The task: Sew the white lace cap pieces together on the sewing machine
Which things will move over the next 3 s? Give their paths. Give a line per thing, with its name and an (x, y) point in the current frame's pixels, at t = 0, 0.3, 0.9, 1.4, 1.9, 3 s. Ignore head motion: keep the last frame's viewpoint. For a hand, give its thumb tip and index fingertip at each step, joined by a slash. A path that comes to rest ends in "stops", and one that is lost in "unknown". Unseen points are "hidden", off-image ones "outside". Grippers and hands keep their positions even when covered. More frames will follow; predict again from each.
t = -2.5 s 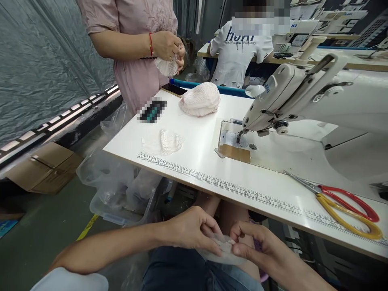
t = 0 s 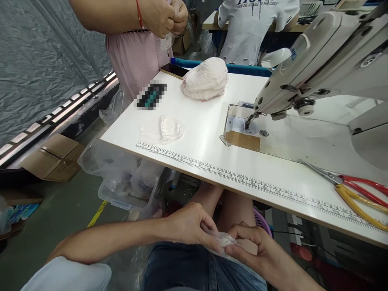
white lace cap piece: (223, 242) (223, 244) (223, 242) (219, 240) (193, 171) (200, 103)
left hand: (226, 258)/(221, 247) (226, 254)/(220, 247) (223, 250)/(218, 245) (221, 248)/(219, 241) unknown
right hand: (223, 245)/(225, 251) (225, 247)/(228, 254) (223, 245)/(227, 252) (220, 244)/(221, 243) (207, 138)/(210, 149) (211, 69)/(211, 77)

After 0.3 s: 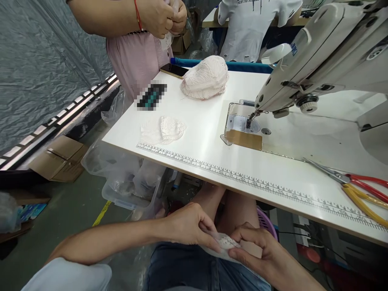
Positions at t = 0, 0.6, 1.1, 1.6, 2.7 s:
white lace cap piece: (224, 244) (223, 242) (220, 240) (190, 171) (199, 103)
left hand: (227, 254)/(221, 247) (223, 251)/(219, 245) (221, 248)/(219, 242) unknown
right hand: (226, 248)/(229, 254) (224, 245)/(228, 253) (221, 244)/(222, 244) (203, 138)/(208, 149) (208, 67)/(209, 75)

